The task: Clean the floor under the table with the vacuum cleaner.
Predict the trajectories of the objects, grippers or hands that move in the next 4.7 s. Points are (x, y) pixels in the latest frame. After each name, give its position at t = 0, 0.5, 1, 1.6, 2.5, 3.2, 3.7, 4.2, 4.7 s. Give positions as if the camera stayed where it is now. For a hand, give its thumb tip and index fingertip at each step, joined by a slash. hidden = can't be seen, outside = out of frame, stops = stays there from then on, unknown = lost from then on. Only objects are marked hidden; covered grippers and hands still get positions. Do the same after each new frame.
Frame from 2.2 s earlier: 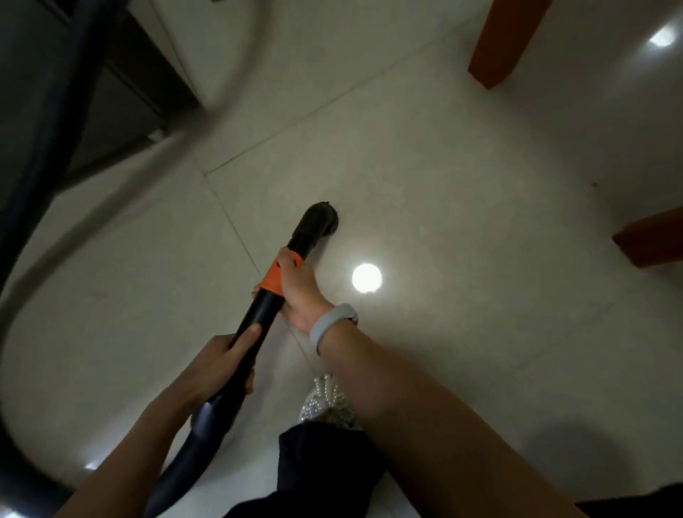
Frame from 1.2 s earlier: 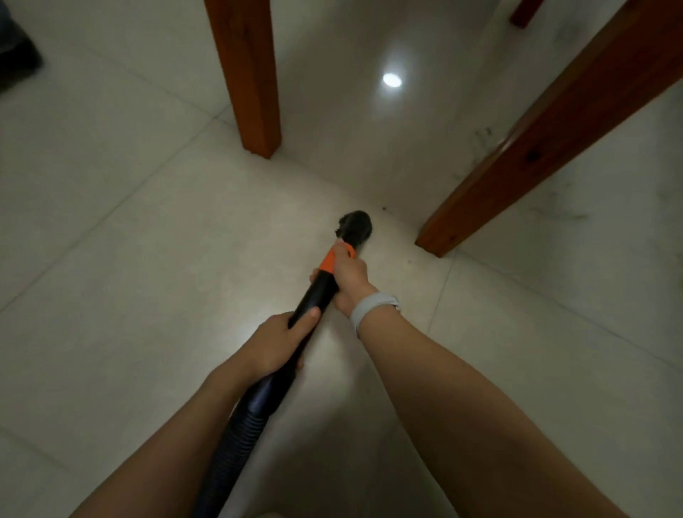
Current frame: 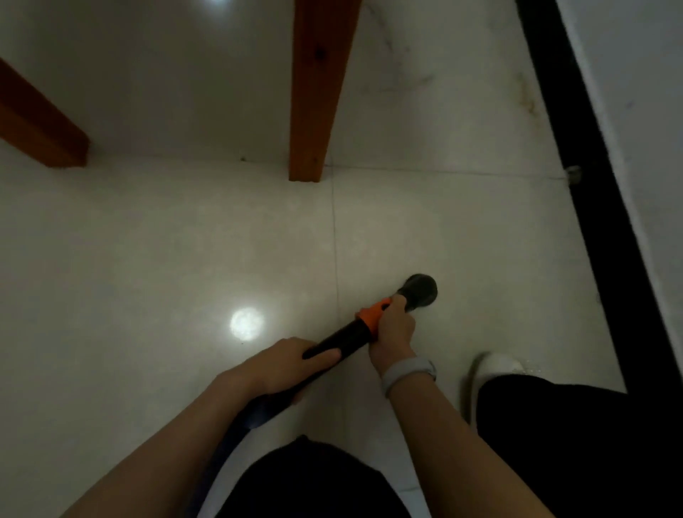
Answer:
black vacuum hose wand with orange collar and brush nozzle: (360, 330) (320, 349) (321, 397) (250, 480) outside outside outside outside (328, 458)
left hand: (341, 348)/(322, 371) (316, 373)/(305, 416) (315, 429)/(304, 447) outside outside outside outside outside (338, 480)/(308, 511)
right hand: (387, 299)/(377, 305) (338, 299)/(333, 314) (341, 340)/(333, 362) (259, 410)/(267, 417) (259, 454)/(259, 478) (326, 466)/(316, 493) (276, 451)/(273, 479) (278, 505)/outside (360, 411)/(346, 414)

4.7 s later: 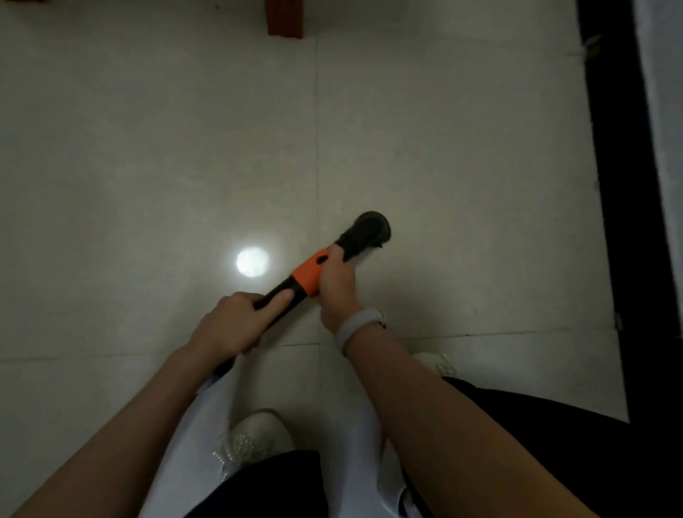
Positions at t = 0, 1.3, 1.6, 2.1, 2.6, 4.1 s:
black vacuum hose wand with orange collar and brush nozzle: (295, 287) (384, 218) (444, 291) (519, 223) (551, 216) outside
left hand: (299, 292)/(273, 327) (393, 213)/(356, 244) (460, 293)/(405, 281) (536, 218)/(483, 233) (577, 212)/(520, 211) outside
right hand: (330, 254)/(318, 260) (423, 193)/(403, 200) (487, 300)/(453, 301) (564, 213)/(534, 220) (593, 221)/(558, 230) outside

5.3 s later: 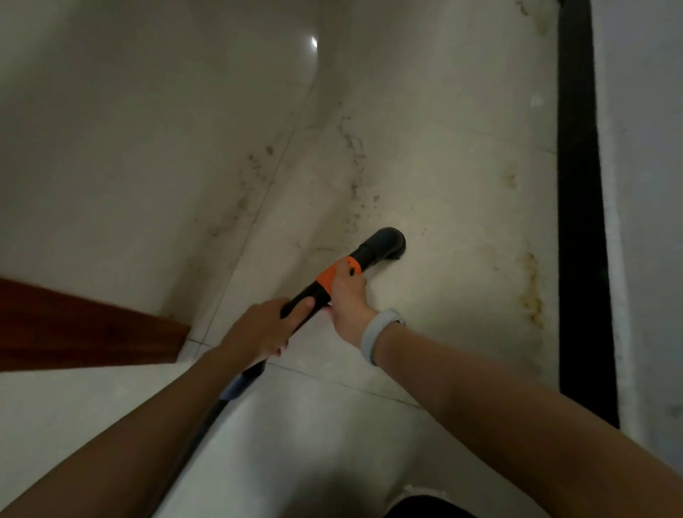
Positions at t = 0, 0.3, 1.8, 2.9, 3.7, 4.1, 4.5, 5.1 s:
black vacuum hose wand with orange collar and brush nozzle: (318, 293) (287, 324) (240, 381) (244, 443) (181, 354) (173, 324) (172, 283) (161, 296)
left hand: (310, 296)/(299, 320) (278, 333)/(282, 358) (250, 425)/(260, 430) (225, 478)/(236, 517) (193, 403)/(199, 413) (183, 354)/(196, 368) (182, 300)/(198, 322) (167, 318)/(194, 344)
right hand: (337, 262)/(341, 275) (296, 285)/(305, 292) (219, 342)/(224, 353) (250, 390)/(251, 399) (160, 314)/(172, 324) (162, 307)/(165, 323) (159, 260)/(157, 282) (151, 279)/(155, 295)

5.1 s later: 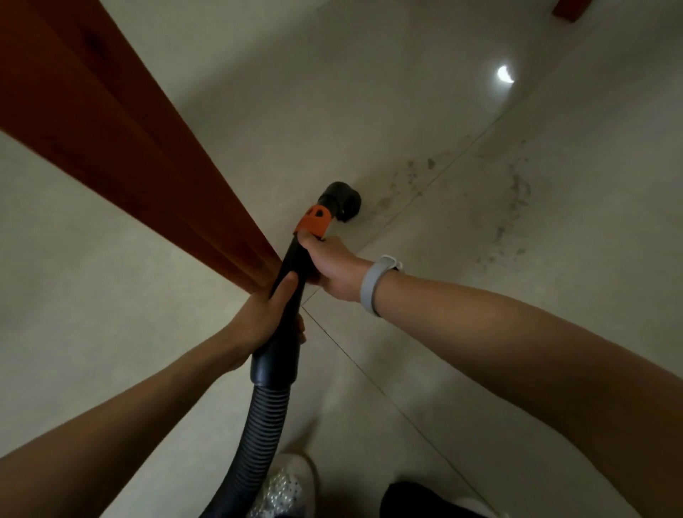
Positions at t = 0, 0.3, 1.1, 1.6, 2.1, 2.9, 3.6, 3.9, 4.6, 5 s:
black vacuum hose wand with orange collar and brush nozzle: (300, 254) (309, 285) (333, 238) (326, 259) (330, 295) (355, 290) (367, 331) (339, 308) (373, 270) (362, 220)
left hand: (300, 275)/(306, 306) (300, 313)/(300, 338) (329, 252)/(337, 274) (314, 280)/(314, 302) (321, 312)/(320, 340) (345, 306)/(333, 323) (256, 284)/(223, 262) (255, 282)/(234, 264) (374, 296)/(377, 308) (368, 242)/(364, 266)
right hand: (298, 236)/(293, 250) (304, 267)/(300, 280) (330, 218)/(322, 233) (326, 240)/(317, 255) (336, 268)/(333, 282) (358, 264)/(356, 273) (331, 307)/(336, 308) (306, 290)/(312, 292) (351, 230)/(362, 243) (355, 201)/(350, 212)

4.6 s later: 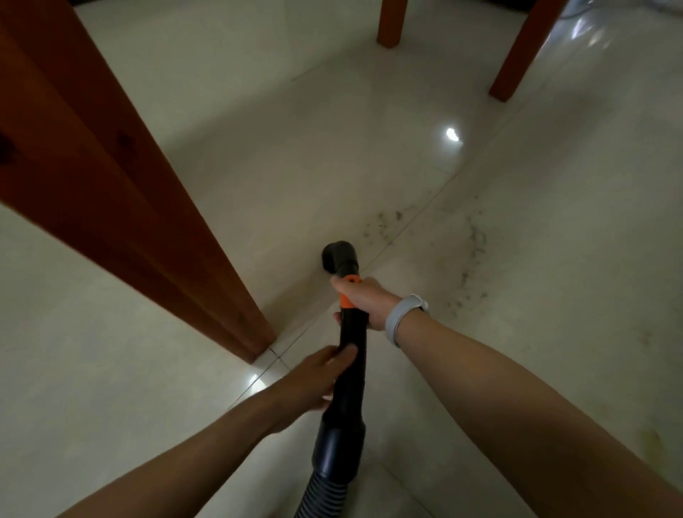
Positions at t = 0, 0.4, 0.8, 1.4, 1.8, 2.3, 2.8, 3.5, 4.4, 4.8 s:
black vacuum hose wand with orange collar and brush nozzle: (353, 319) (341, 271) (332, 267) (336, 240) (350, 247) (349, 280) (365, 249) (410, 201) (373, 267) (374, 314)
left hand: (356, 346)/(359, 357) (348, 293)/(345, 316) (332, 293)/(329, 320) (341, 256)/(343, 286) (353, 264)/(353, 293) (346, 307)/(342, 336) (364, 266)/(361, 299) (413, 213)/(406, 243) (369, 289)/(360, 321) (364, 340)/(348, 360)
right hand: (330, 281)/(341, 292) (333, 253)/(328, 263) (321, 243)/(322, 254) (332, 212)/(328, 229) (345, 218)/(342, 235) (347, 254)/(340, 270) (364, 221)/(358, 238) (410, 177)/(399, 194) (377, 240)/(366, 253) (381, 285)/(374, 295)

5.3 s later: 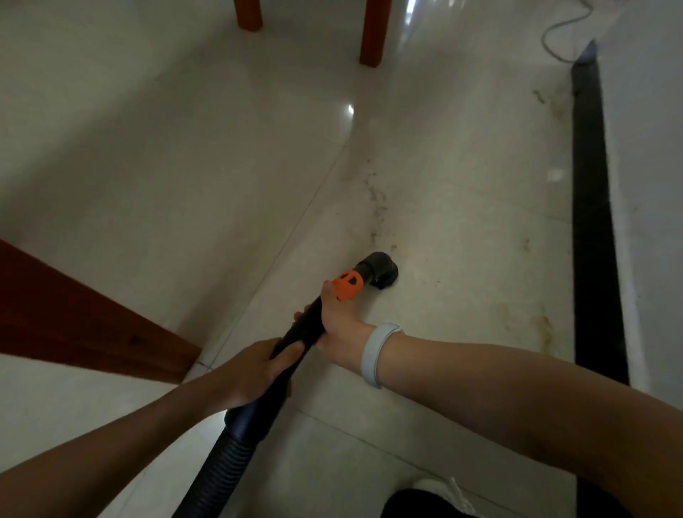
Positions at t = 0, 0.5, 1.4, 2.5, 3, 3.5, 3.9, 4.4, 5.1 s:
black vacuum hose wand with orange collar and brush nozzle: (316, 318) (374, 322) (380, 324) (294, 241) (332, 256) (389, 266) (460, 293) (394, 266) (352, 259)
left hand: (307, 343)/(296, 366) (365, 345)/(351, 362) (371, 374)/(354, 372) (293, 258)/(298, 287) (329, 276)/(326, 303) (386, 282)/(376, 306) (452, 311)/(425, 314) (395, 287)/(372, 290) (350, 281)/(327, 290)
right hand: (320, 285)/(317, 298) (383, 291)/(374, 301) (373, 296)/(379, 300) (286, 214)/(292, 223) (329, 229)/(330, 237) (389, 244)/(391, 249) (464, 263)/(459, 274) (401, 237)/(398, 246) (356, 231)/(354, 236)

